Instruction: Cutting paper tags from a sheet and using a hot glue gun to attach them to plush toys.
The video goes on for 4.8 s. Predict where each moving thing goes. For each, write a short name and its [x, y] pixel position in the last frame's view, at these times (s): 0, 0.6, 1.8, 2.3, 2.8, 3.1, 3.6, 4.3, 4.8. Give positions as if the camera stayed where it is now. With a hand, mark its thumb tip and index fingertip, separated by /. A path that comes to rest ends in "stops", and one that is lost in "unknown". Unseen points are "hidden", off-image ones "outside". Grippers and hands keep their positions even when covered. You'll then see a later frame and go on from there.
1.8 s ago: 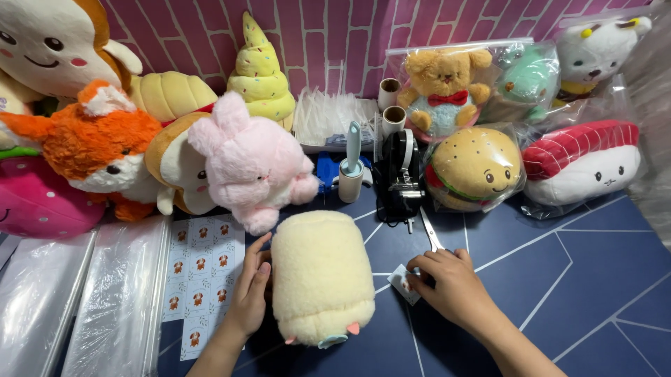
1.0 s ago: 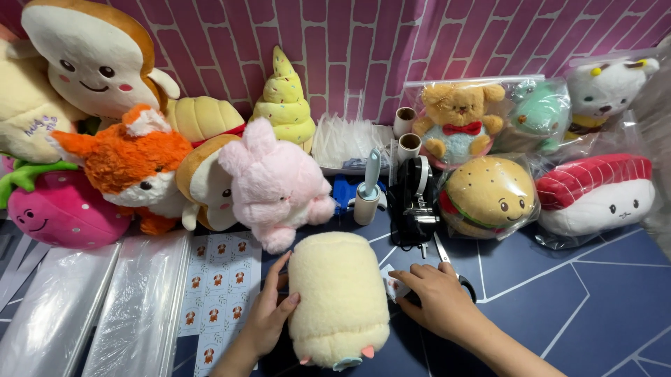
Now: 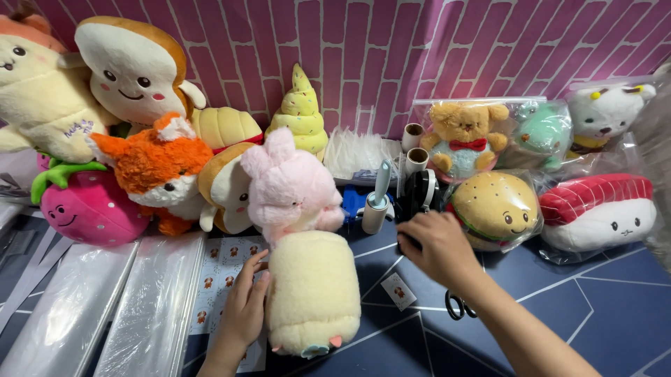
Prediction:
blue tagging gun: [354, 203] [354, 203] [367, 182] [472, 122] [433, 312] [412, 322] [386, 358] stops
lint roller with light blue handle: [377, 201] [377, 201] [377, 201] [377, 201] [377, 201] [377, 201] [377, 201] [399, 183] [402, 183]
left hand: [266, 273]/[270, 253] [267, 273]/[271, 259] [254, 268]/[261, 257] [251, 267]/[256, 254] [255, 269]/[259, 255] stops
right hand: [400, 239]/[396, 230] [387, 208]/[390, 196] [384, 191]/[384, 168] [467, 164]/[506, 130] [437, 349]/[455, 323] [405, 356]/[437, 337] [421, 238]/[435, 211] [405, 166]/[409, 161] [426, 252]/[428, 249]

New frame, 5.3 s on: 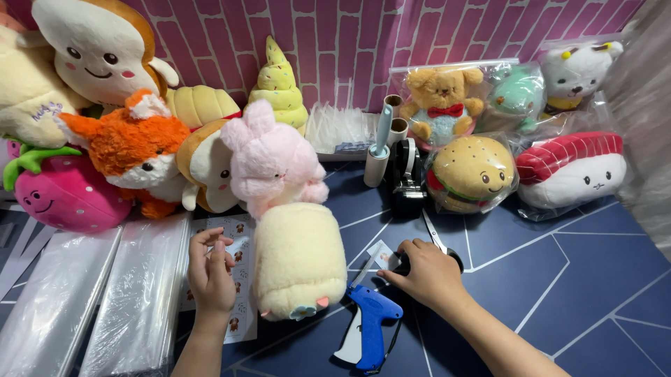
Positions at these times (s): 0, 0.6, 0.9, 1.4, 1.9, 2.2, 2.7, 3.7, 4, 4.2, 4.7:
small paper tag with dog picture: [384, 257] [390, 255] [411, 229] [361, 323] [316, 335] [302, 319] [307, 313] [305, 239] [313, 217] [304, 212] [336, 218]
blue tagging gun: [371, 322] [371, 322] [371, 322] [371, 322] [374, 308] [380, 295] [394, 284] [469, 209] [447, 201] [424, 216] [418, 247]
left hand: [217, 244]/[223, 233] [231, 245]/[234, 235] [239, 252]/[241, 243] [353, 338]/[341, 324] [309, 321]/[323, 319] [293, 304]/[310, 308] [304, 314]/[307, 299] [311, 262]/[308, 211] [316, 236]/[320, 194] [304, 229]/[318, 195] [337, 247]/[348, 206]
right hand: [382, 270]/[401, 254] [401, 269]/[405, 258] [419, 244]/[429, 244] [371, 331]/[399, 326] [360, 349]/[349, 339] [374, 342]/[384, 332] [393, 326]/[411, 283] [453, 236]/[448, 217] [411, 225]/[400, 201] [398, 237]/[379, 231] [391, 259]/[381, 241]

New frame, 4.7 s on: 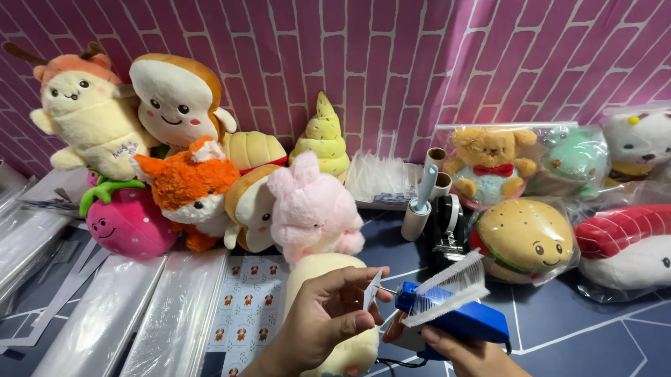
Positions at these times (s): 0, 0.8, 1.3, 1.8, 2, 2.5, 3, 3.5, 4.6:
cream plush toy with blue flower: [329, 309] [329, 309] [329, 309] [329, 309] [329, 309] [329, 309] [333, 348] [341, 353] [359, 373]
small paper tag with dog picture: [372, 290] [367, 302] [377, 316] [395, 327] [401, 331] [430, 304] [388, 372] outside outside
blue tagging gun: [456, 318] [457, 326] [459, 330] [458, 340] [459, 339] [487, 326] [428, 369] [423, 376] outside
left hand: [370, 322]/[384, 272] [382, 331]/[381, 267] [386, 340]/[390, 277] [405, 351]/[409, 289] [403, 351]/[411, 286] [325, 306]/[334, 274] [311, 334]/[307, 290] [313, 338]/[311, 294] outside/[356, 376]
right hand: [425, 328]/[415, 304] [425, 337]/[411, 315] [426, 344]/[418, 322] [430, 345]/[421, 315] [432, 348]/[423, 314] [467, 331]/[439, 320] [413, 372]/outside outside outside/[401, 376]

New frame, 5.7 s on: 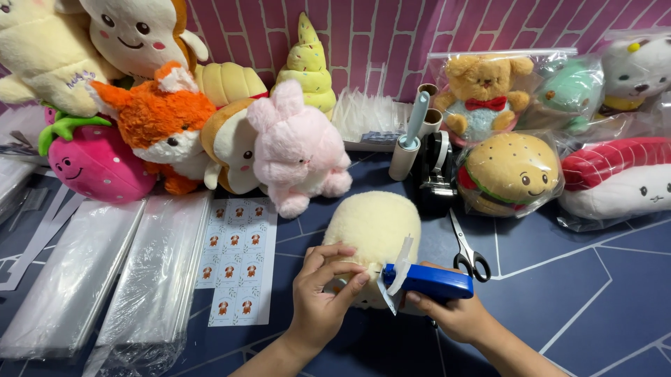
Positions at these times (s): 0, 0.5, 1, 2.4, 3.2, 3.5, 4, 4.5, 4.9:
cream plush toy with blue flower: [373, 241] [373, 235] [371, 219] [367, 217] [368, 218] [368, 219] [365, 220] [358, 227] [357, 230]
small paper tag with dog picture: [386, 295] [390, 281] [388, 277] [392, 289] [389, 293] [390, 290] [390, 289] [378, 287] [394, 294]
blue tagging gun: [431, 282] [434, 266] [426, 262] [429, 267] [424, 270] [425, 267] [425, 266] [416, 270] [445, 288]
left hand: [365, 274]/[363, 268] [363, 260]/[364, 254] [367, 252]/[366, 249] [367, 258]/[365, 254] [376, 268]/[372, 264] [375, 266]/[371, 261] [361, 260]/[353, 237] [342, 233]/[322, 195] [339, 238]/[330, 198]
right hand: [408, 293]/[403, 292] [413, 278]/[407, 260] [409, 271]/[403, 262] [409, 271]/[410, 278] [402, 281]/[405, 285] [400, 276]/[400, 293] [404, 274]/[406, 296] [389, 275]/[400, 286] [430, 295]/[415, 297]

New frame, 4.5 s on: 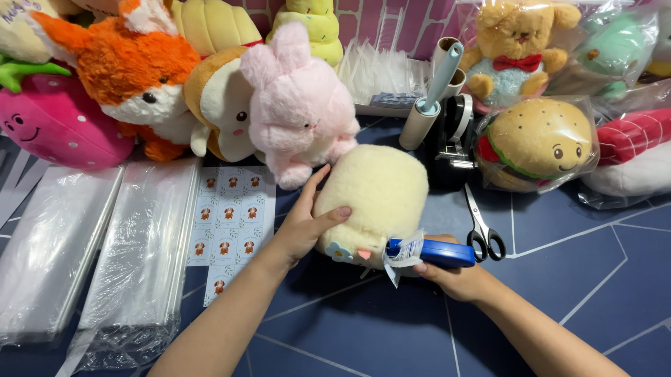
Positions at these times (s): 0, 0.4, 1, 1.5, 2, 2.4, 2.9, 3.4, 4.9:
cream plush toy with blue flower: [372, 205] [371, 208] [377, 211] [379, 211] [379, 212] [378, 213] [372, 208] [357, 208] [380, 212]
small paper tag with dog picture: [391, 270] [404, 275] [410, 281] [414, 285] [417, 287] [397, 280] [402, 275] [408, 267] [429, 281]
blue tagging gun: [434, 253] [461, 271] [470, 280] [474, 286] [477, 291] [496, 284] [468, 245] [463, 242] [466, 239]
left hand: [352, 211]/[327, 166] [349, 217]/[336, 170] [356, 223]/[343, 173] [358, 226]/[344, 174] [356, 223]/[343, 173] [354, 224]/[344, 176] [344, 213]/[330, 179] [331, 226]/[306, 186] [328, 232]/[330, 205]
right hand: [404, 258]/[414, 270] [445, 277]/[426, 278] [457, 285]/[437, 284] [462, 291]/[441, 291] [469, 294]/[451, 293] [491, 281]/[471, 282] [473, 264]/[478, 225] [467, 259]/[478, 233] [435, 267]/[436, 265]

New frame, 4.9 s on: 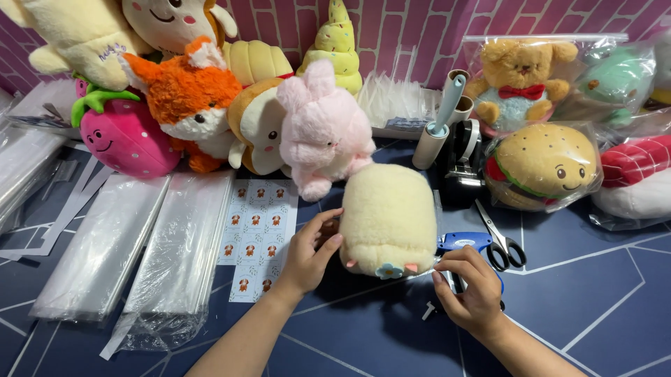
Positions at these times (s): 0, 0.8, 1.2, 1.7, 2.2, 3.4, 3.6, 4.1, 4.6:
sheet of dog-print paper tags: [259, 237] [259, 237] [241, 225] [238, 213] [239, 226] stops
left hand: [340, 235]/[343, 213] [321, 217]/[325, 212] [286, 203]/[294, 203] [270, 196]/[258, 182] [290, 208]/[296, 208] [167, 353]/[170, 338] [168, 332]/[160, 306] [166, 321]/[181, 294] [167, 305]/[162, 309]
right hand: [437, 270]/[438, 269] [432, 267]/[436, 245] [432, 267]/[436, 246] [432, 267]/[440, 239] [438, 264]/[442, 234] [493, 256]/[484, 253] [490, 257]/[482, 258] [479, 260]/[472, 265] [475, 261]/[468, 266]

